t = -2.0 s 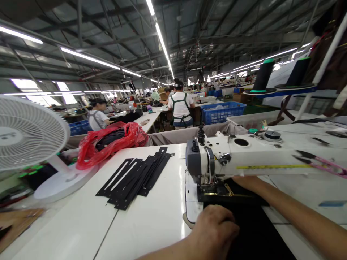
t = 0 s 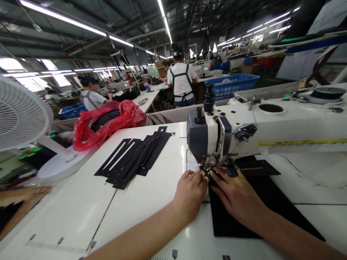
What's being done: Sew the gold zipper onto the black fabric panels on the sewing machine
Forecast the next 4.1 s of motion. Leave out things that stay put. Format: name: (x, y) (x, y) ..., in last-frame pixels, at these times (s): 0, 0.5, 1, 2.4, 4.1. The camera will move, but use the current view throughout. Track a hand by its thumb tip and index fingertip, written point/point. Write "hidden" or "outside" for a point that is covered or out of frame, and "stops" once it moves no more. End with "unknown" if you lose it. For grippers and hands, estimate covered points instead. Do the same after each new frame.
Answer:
black fabric panel with gold zipper: (254, 192) (255, 190) (256, 193) (251, 185) outside
left hand: (207, 180)/(208, 180) (207, 181)/(209, 179) (205, 180)/(208, 179) (205, 175)/(205, 176) outside
right hand: (216, 185)/(210, 173) (216, 184)/(209, 174) (212, 184)/(208, 174) (213, 178)/(208, 169) outside/(318, 237)

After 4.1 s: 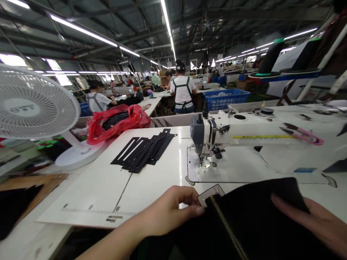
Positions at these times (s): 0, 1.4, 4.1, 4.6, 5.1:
black fabric panel with gold zipper: (244, 220) (183, 193) hidden hidden hidden
black fabric panel with gold zipper: hidden hidden hidden outside (238, 213)
left hand: (208, 209)/(203, 212) (175, 209)/(174, 182) unknown

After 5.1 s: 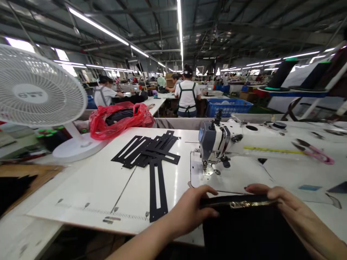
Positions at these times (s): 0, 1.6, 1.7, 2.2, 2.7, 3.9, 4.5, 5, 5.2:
black fabric panel with gold zipper: (245, 227) (229, 209) (226, 212) (232, 209) (232, 208) (231, 205) (234, 205) (236, 209) (235, 210)
black slotted strip: (157, 186) (157, 186) (157, 186) (157, 186) (157, 186) (167, 211) (168, 209) (169, 199) (166, 198)
left hand: (217, 217)/(217, 197) (194, 192)/(200, 192) (200, 204)/(200, 188) (221, 236)/(208, 179) (221, 235)/(208, 180) (158, 230)/(177, 202) (167, 245)/(177, 202) (164, 203)/(173, 184) (158, 186)/(170, 179)
right hand: (271, 199)/(258, 199) (224, 239)/(215, 234) (236, 206)/(232, 198) (239, 187)/(244, 183) (212, 198)/(207, 180) (213, 213)/(208, 212) (215, 208)/(222, 217) (214, 200)/(209, 181) (215, 200)/(211, 181)

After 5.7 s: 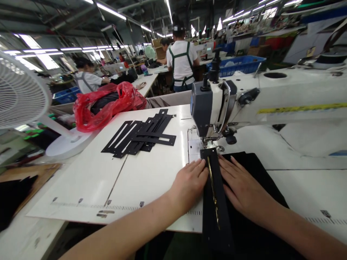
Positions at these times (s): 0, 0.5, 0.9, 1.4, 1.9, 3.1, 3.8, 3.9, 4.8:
black fabric panel with gold zipper: (244, 202) (242, 191) (243, 192) (245, 197) (243, 185) (241, 172) (242, 176) (241, 176) (240, 170)
black slotted strip: (215, 196) (217, 188) (218, 188) (220, 190) (216, 183) (216, 171) (217, 174) (217, 173) (218, 171)
left hand: (207, 175)/(212, 169) (207, 174)/(208, 172) (205, 176)/(208, 171) (207, 175)/(209, 172) (207, 173)/(213, 165) (209, 157)/(213, 153) (211, 159)/(213, 154) (211, 158)/(213, 154) (208, 158)/(211, 157)
right hand: (223, 180)/(210, 162) (216, 179)/(206, 162) (214, 181)/(206, 162) (224, 179)/(213, 163) (226, 179)/(213, 162) (224, 166)/(213, 150) (224, 166)/(213, 152) (225, 165)/(213, 152) (226, 162)/(215, 150)

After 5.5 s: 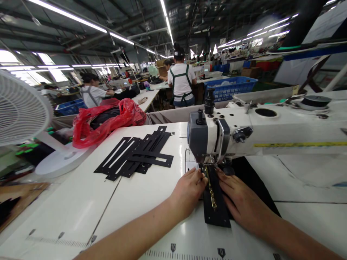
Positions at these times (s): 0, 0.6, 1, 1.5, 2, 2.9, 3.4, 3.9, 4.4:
black fabric panel with gold zipper: (239, 189) (235, 178) (236, 177) (233, 176) (235, 177) (235, 173) (231, 170) (230, 168) (231, 167)
black slotted strip: (213, 191) (211, 178) (211, 176) (212, 177) (212, 179) (211, 175) (211, 173) stops
left hand: (206, 183)/(210, 182) (204, 178)/(208, 177) (199, 186)/(206, 179) (204, 185)/(209, 183) (204, 185)/(209, 182) (206, 181)/(207, 183) (204, 180)/(206, 179) (203, 177)/(205, 178) (203, 175)/(204, 178)
right hand: (224, 193)/(211, 179) (222, 177)/(209, 168) (214, 187)/(211, 176) (216, 172)/(212, 172) (217, 167)/(217, 171) (225, 184)/(212, 182) (220, 174)/(213, 177) (220, 173)/(212, 174) (220, 172)/(214, 174)

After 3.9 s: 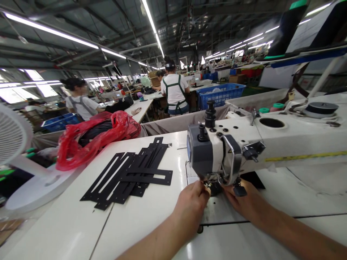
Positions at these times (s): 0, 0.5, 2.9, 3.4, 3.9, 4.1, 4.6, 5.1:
black fabric panel with gold zipper: (236, 181) (237, 180) (268, 223) (268, 226) (262, 227) (262, 215) (264, 212) (256, 213)
black slotted strip: (215, 187) (214, 186) (250, 194) (249, 193) (238, 190) (249, 185) stops
left hand: (208, 194)/(210, 195) (208, 193)/(210, 195) outside/(266, 234) outside/(266, 232) (208, 202)/(211, 196) (204, 191)/(208, 190) (208, 197)/(212, 196) (209, 196)/(212, 196)

